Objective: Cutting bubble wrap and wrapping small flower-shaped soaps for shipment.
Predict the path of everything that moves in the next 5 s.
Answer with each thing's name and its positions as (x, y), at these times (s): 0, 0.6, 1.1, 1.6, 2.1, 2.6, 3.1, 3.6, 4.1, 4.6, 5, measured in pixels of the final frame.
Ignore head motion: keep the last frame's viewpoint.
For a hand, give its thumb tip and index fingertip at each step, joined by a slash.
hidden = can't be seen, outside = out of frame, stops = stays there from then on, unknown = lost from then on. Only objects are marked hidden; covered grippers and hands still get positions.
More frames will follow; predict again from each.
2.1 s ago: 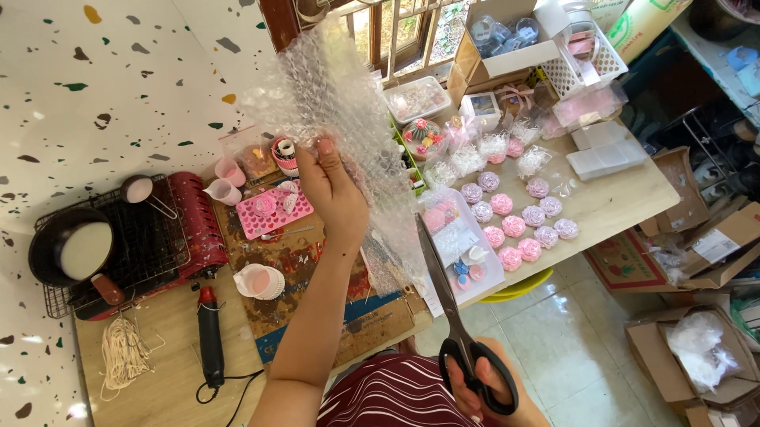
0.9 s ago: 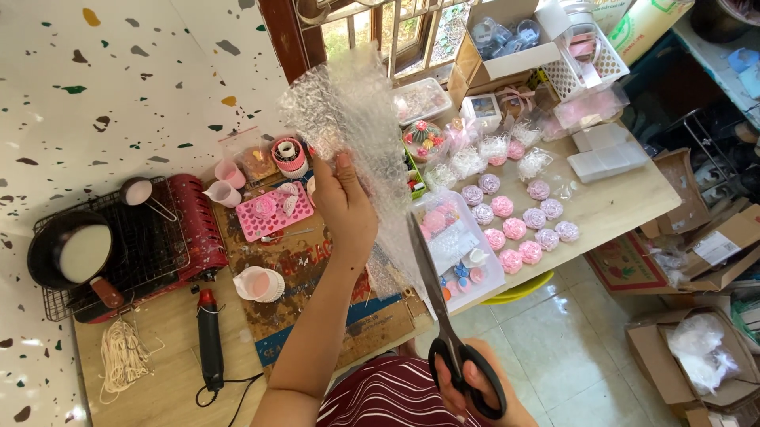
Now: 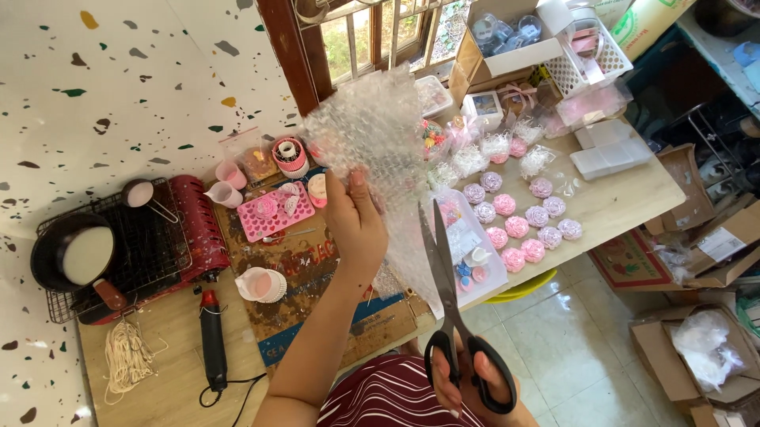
black-handled scissors: (452, 314) (447, 317) (451, 328) (454, 330) (454, 307) (452, 319) (455, 306) (455, 283) (459, 282) (477, 285) (499, 303)
clear bubble wrap sheet: (382, 172) (366, 164) (373, 168) (382, 174) (398, 191) (388, 185) (408, 194) (400, 177) (405, 181) (438, 197) (444, 209)
left hand: (357, 176)/(356, 168) (344, 165)/(346, 159) (347, 168)/(341, 152) (352, 173)/(345, 158) (368, 192)/(372, 192) (358, 185)/(357, 184) (373, 191)/(374, 189) (324, 208)/(389, 173) (382, 278)/(467, 231) (423, 271)/(424, 247) (437, 291)/(418, 229)
right hand: (488, 354)/(447, 369) (482, 359)/(445, 373) (484, 368)/(449, 385) (486, 370)/(451, 385) (489, 344)/(445, 364) (482, 362)/(451, 378) (490, 342)/(447, 361) (488, 321)/(451, 338) (492, 316)/(454, 334) (506, 324)/(467, 339) (540, 337)/(493, 368)

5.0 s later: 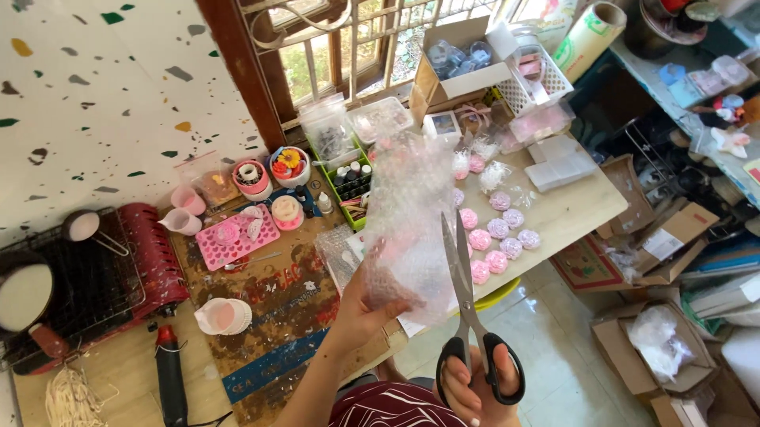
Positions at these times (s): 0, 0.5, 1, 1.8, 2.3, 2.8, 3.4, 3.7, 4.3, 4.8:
black-handled scissors: (468, 314) (460, 324) (442, 324) (426, 338) (427, 336) (427, 329) (419, 330) (417, 329) (417, 339) (417, 316)
clear bubble wrap sheet: (410, 225) (388, 237) (372, 219) (355, 230) (354, 228) (360, 230) (342, 225) (339, 225) (333, 226) (354, 245)
left hand: (408, 307)/(386, 247) (310, 258)/(383, 224) (375, 235)/(369, 215) (380, 236)/(361, 211) (375, 231)/(351, 207) (387, 242)/(368, 230) (356, 225)/(333, 200) (353, 227)/(331, 206) (346, 229)/(320, 206) (368, 245)/(345, 219)
right hand: (509, 345)/(467, 380) (499, 355)/(467, 382) (476, 356)/(437, 378) (460, 373)/(427, 396) (465, 367)/(430, 398) (465, 359)/(429, 391) (458, 360)/(422, 387) (457, 355)/(420, 389) (453, 366)/(425, 401) (455, 346)/(417, 377)

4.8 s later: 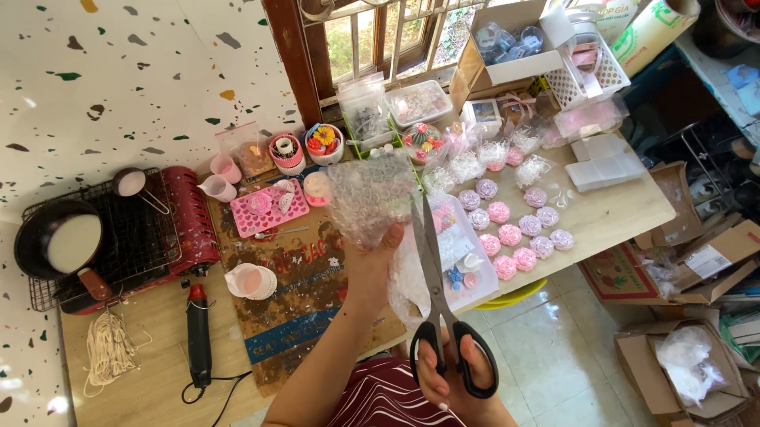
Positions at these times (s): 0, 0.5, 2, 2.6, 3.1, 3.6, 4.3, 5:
black-handled scissors: (438, 302) (571, 219) (438, 288) stops
clear bubble wrap sheet: (382, 225) (391, 262) (417, 246) (420, 243) (442, 244) (434, 247) (414, 297) (385, 228)
left hand: (397, 227)/(376, 199) (399, 266)/(396, 261) (366, 264)/(331, 246) (391, 267)/(385, 261) (436, 304)/(442, 283) (377, 325)/(385, 300) (336, 239)/(332, 214) (364, 200)/(372, 184)
right hand: (474, 337)/(433, 362) (602, 268)/(551, 265) (432, 255)/(458, 246) (446, 243)/(447, 240) (482, 202)/(488, 198) (481, 201)/(492, 179) (506, 317)/(508, 315) (407, 243)/(412, 239)

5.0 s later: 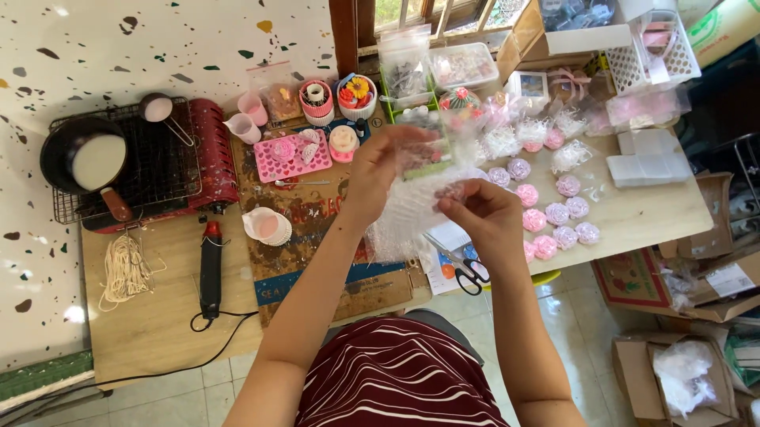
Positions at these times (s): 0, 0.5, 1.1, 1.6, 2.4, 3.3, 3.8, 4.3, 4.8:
clear bubble wrap sheet: (425, 184) (424, 176) (437, 171) (407, 182) (432, 223) (451, 229) (439, 237) (438, 249) (436, 249)
pink flower-shaped soap: (526, 251) (526, 251) (526, 251) (526, 251) (526, 251) (455, 239) (442, 248) (438, 245) (430, 236)
left hand: (408, 151)/(421, 134) (397, 152)/(417, 143) (428, 157)/(443, 151) (378, 156)/(386, 149) (429, 217)/(432, 209) (441, 220)/(453, 208) (443, 243)/(449, 215) (441, 234)/(442, 217) (430, 225)/(438, 207)
right hand: (445, 204)/(451, 201) (449, 170)/(456, 170) (458, 142)/(474, 127) (449, 212)/(446, 213) (517, 262)/(538, 241) (459, 254)/(474, 209) (466, 199)/(467, 171) (454, 232)/(454, 222) (448, 286)/(439, 242)

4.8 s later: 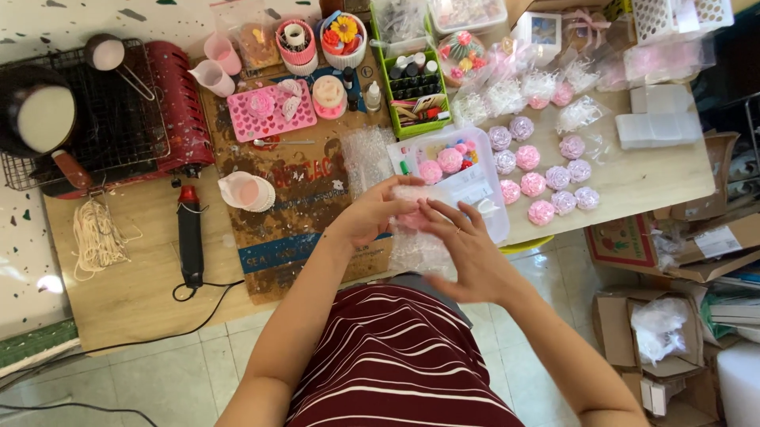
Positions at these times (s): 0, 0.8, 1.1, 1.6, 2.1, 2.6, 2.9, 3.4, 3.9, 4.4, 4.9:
black-handled scissors: (446, 231) (446, 231) (446, 231) (446, 231) (446, 231) (446, 231) (446, 231) (446, 231) (446, 231) (447, 222) (467, 248)
clear bubble wrap sheet: (418, 231) (420, 222) (423, 222) (420, 209) (420, 214) (433, 204) (437, 193) (421, 189) (404, 175) (374, 170) (350, 151)
pink flower-shaped soap: (412, 216) (416, 218) (421, 210) (428, 210) (442, 215) (513, 221) (519, 218) stops
left hand: (413, 204)/(422, 183) (404, 232)/(428, 198) (405, 199)/(421, 170) (409, 190)/(426, 188) (403, 196)/(416, 199) (415, 202)/(429, 192) (419, 195)/(437, 190) (409, 162)/(414, 163) (366, 166)/(379, 144) (410, 178)/(410, 174) (384, 148)/(386, 143)
right hand: (429, 273)/(421, 227) (430, 230)/(437, 217) (433, 236)/(453, 213) (425, 230)/(454, 213) (433, 231)/(450, 203) (498, 232)/(521, 211) (514, 215)/(522, 205) (460, 240)/(462, 217) (466, 195)/(461, 196) (458, 230)/(464, 225) (465, 270)/(449, 275)

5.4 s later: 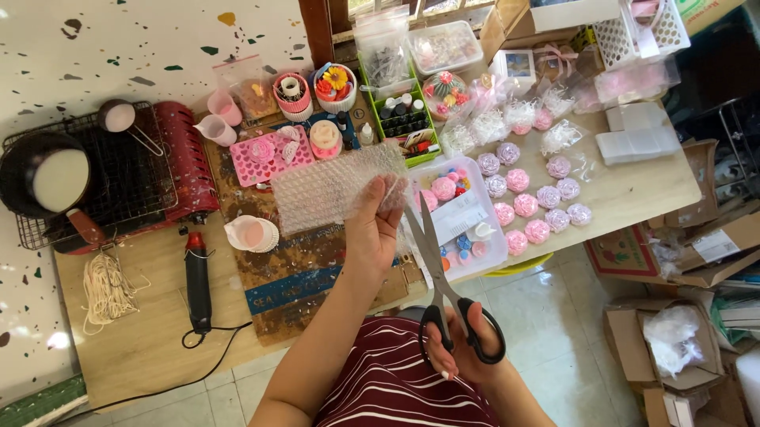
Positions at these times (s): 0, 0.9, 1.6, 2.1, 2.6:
black-handled scissors: (441, 285) (428, 281) (475, 216) (452, 243) (444, 244)
clear bubble wrap sheet: (341, 190) (356, 191) (366, 211) (337, 211) (368, 221)
left hand: (376, 185)/(379, 179) (392, 199)/(377, 183) (421, 240)/(412, 227) (349, 238)/(339, 209) (375, 249)/(366, 234)
right hand: (483, 306)/(435, 339) (465, 303)/(423, 332) (509, 236)/(457, 259) (454, 268)/(466, 266) (452, 267)/(460, 253)

